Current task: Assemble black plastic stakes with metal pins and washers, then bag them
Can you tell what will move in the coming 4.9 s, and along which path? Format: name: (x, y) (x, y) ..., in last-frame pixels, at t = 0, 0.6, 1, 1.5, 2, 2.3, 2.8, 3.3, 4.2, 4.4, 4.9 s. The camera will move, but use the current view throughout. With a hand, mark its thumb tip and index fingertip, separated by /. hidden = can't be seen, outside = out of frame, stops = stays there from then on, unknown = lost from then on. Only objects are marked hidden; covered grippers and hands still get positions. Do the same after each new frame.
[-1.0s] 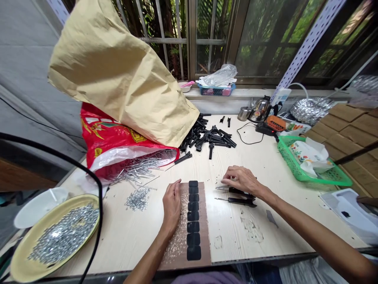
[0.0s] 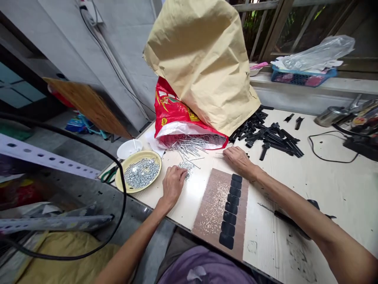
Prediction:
black plastic stake with pin: (233, 152) (235, 171) (238, 180) (245, 182) (242, 189) (247, 191) (267, 195) (264, 198) (266, 190) (266, 190) (300, 206)
left hand: (186, 173)/(188, 171) (197, 170)/(197, 172) (211, 170)/(210, 170) (214, 172)/(214, 172) (215, 174)/(215, 174) (221, 177)/(218, 179) (231, 179)/(229, 173) (225, 177)/(224, 171) (224, 177)/(221, 169) stops
right hand: (225, 155)/(224, 156) (227, 169)/(219, 162) (221, 176)/(215, 172) (225, 177)/(222, 176) (224, 178)/(224, 183) (227, 183)/(226, 181) (251, 187)/(247, 187) (250, 197)/(247, 197) (253, 185)/(248, 183) (252, 185)/(247, 185) (276, 156)/(274, 158)

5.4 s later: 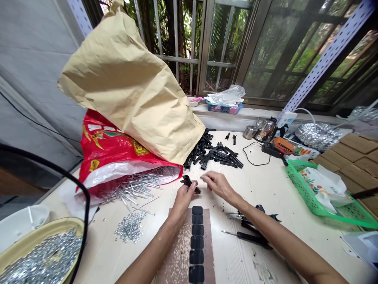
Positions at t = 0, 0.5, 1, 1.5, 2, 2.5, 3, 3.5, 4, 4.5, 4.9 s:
bunch of black plastic stakes: (190, 184) (184, 179) (180, 187) (180, 185) (175, 185) (165, 190) (133, 236) (123, 251) (129, 252) (113, 259) (120, 242)
left hand: (197, 182)/(198, 184) (192, 178)/(192, 175) (189, 181)/(188, 179) (187, 182)/(187, 178) (183, 181)/(184, 180) (178, 187)/(176, 183) (153, 231)/(149, 219) (134, 255)/(128, 244) (127, 262)/(131, 242) (128, 261)/(121, 246) (132, 248)/(127, 236)
right hand: (205, 178)/(201, 180) (198, 177)/(197, 176) (204, 164)/(203, 165) (197, 159)/(197, 158) (190, 178)/(189, 172) (209, 162)/(212, 157) (169, 204)/(164, 204) (160, 198)/(158, 198) (143, 224)/(141, 229) (148, 216)/(154, 216) (149, 209)/(149, 209)

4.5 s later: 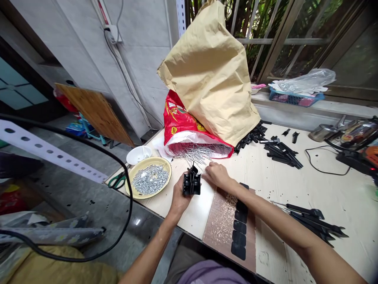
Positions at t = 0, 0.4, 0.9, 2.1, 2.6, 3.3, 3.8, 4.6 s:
bunch of black plastic stakes: (191, 182) (193, 176) (190, 175) (192, 172) (191, 172) (192, 171) (200, 172) (199, 170)
left hand: (200, 187)/(196, 178) (200, 183)/(196, 175) (200, 181)/(196, 174) (204, 178)/(201, 172) (204, 177)/(199, 174) (196, 177)/(193, 171) (203, 180)/(202, 170) (203, 178)/(201, 169)
right hand: (205, 171)/(208, 173) (221, 160)/(218, 161) (208, 158)/(207, 152) (202, 155)/(204, 147) (200, 158)/(202, 152) (207, 161)/(206, 163) (212, 148)/(214, 131) (203, 157)/(201, 156)

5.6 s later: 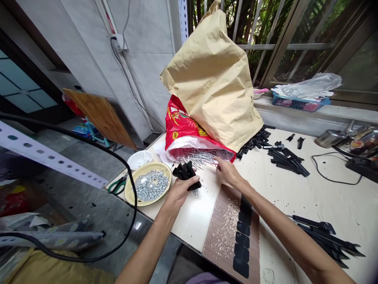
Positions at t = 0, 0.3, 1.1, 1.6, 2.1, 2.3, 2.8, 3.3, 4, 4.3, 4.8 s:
bunch of black plastic stakes: (186, 174) (198, 175) (198, 171) (214, 164) (231, 158) (227, 153) (238, 156) (228, 153) (225, 152) (231, 153) (238, 166)
left hand: (200, 177)/(196, 170) (207, 184)/(203, 177) (212, 178)/(205, 170) (220, 170)/(220, 164) (244, 164)/(233, 154) (241, 161)/(231, 152) (245, 167)/(241, 156) (241, 158)/(233, 151) (234, 154)/(229, 153) (237, 161)/(231, 160) (233, 171)/(233, 160)
right hand: (219, 168)/(213, 161) (202, 164)/(201, 163) (204, 169)/(202, 158) (217, 163)/(219, 152) (247, 164)/(233, 146) (252, 160)/(231, 145) (254, 154)/(237, 147) (260, 158)/(250, 145) (264, 165)/(257, 155) (260, 169)/(258, 157) (270, 168)/(267, 159)

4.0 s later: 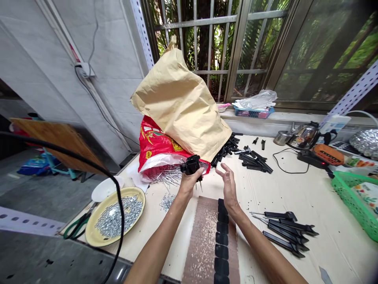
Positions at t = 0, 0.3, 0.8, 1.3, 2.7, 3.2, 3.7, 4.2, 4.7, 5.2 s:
bunch of black plastic stakes: (191, 166) (198, 167) (211, 176) (214, 173) (216, 181) stops
black plastic stake with pin: hidden hidden hidden hidden (203, 161) (227, 175) (227, 210) (234, 205) (226, 213) (233, 212)
left hand: (202, 167)/(200, 166) (207, 172)/(203, 172) (210, 182)/(208, 171) (211, 179)/(213, 167) (212, 164)/(209, 163) (224, 179)/(229, 172) (231, 244)/(247, 240) (186, 207)/(189, 206) (196, 205)/(198, 205) (202, 206)/(203, 208)
right hand: (228, 172)/(223, 164) (224, 177)/(222, 166) (234, 174)/(233, 166) (241, 174)/(240, 167) (233, 177)/(234, 171) (232, 177)/(226, 180) (224, 202)/(220, 201) (228, 204)/(226, 199) (210, 211)/(204, 205) (213, 210)/(209, 206)

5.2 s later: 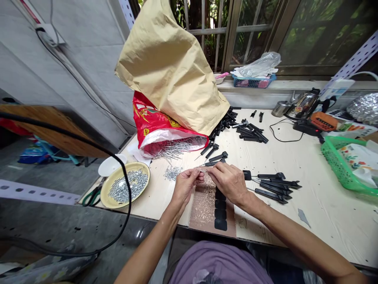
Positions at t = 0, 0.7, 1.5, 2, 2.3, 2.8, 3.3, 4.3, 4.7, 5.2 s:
black plastic stake with pin: (229, 173) (230, 177) (245, 176) (243, 175) (242, 176) (242, 181) (244, 185) hidden hidden hidden
black plastic stake with pin: (213, 163) (213, 163) (213, 163) (213, 163) (213, 163) (213, 163) (213, 163) (209, 159) stops
left hand: (201, 170)/(202, 172) (202, 169)/(204, 170) (212, 173)/(210, 167) (209, 173)/(209, 167) (209, 174)/(209, 169) (210, 173)/(210, 169) (210, 174)/(210, 169) (182, 177)/(184, 174) (188, 178)/(190, 178) (181, 168)/(182, 170)
right hand: (211, 172)/(207, 171) (212, 174)/(210, 172) (234, 172)/(232, 172) (231, 179)/(230, 180) (230, 182)/(228, 184) (230, 181)/(227, 183) (231, 186)/(228, 187) (207, 159)/(207, 159) (202, 159)/(201, 157) (200, 158)/(197, 158)

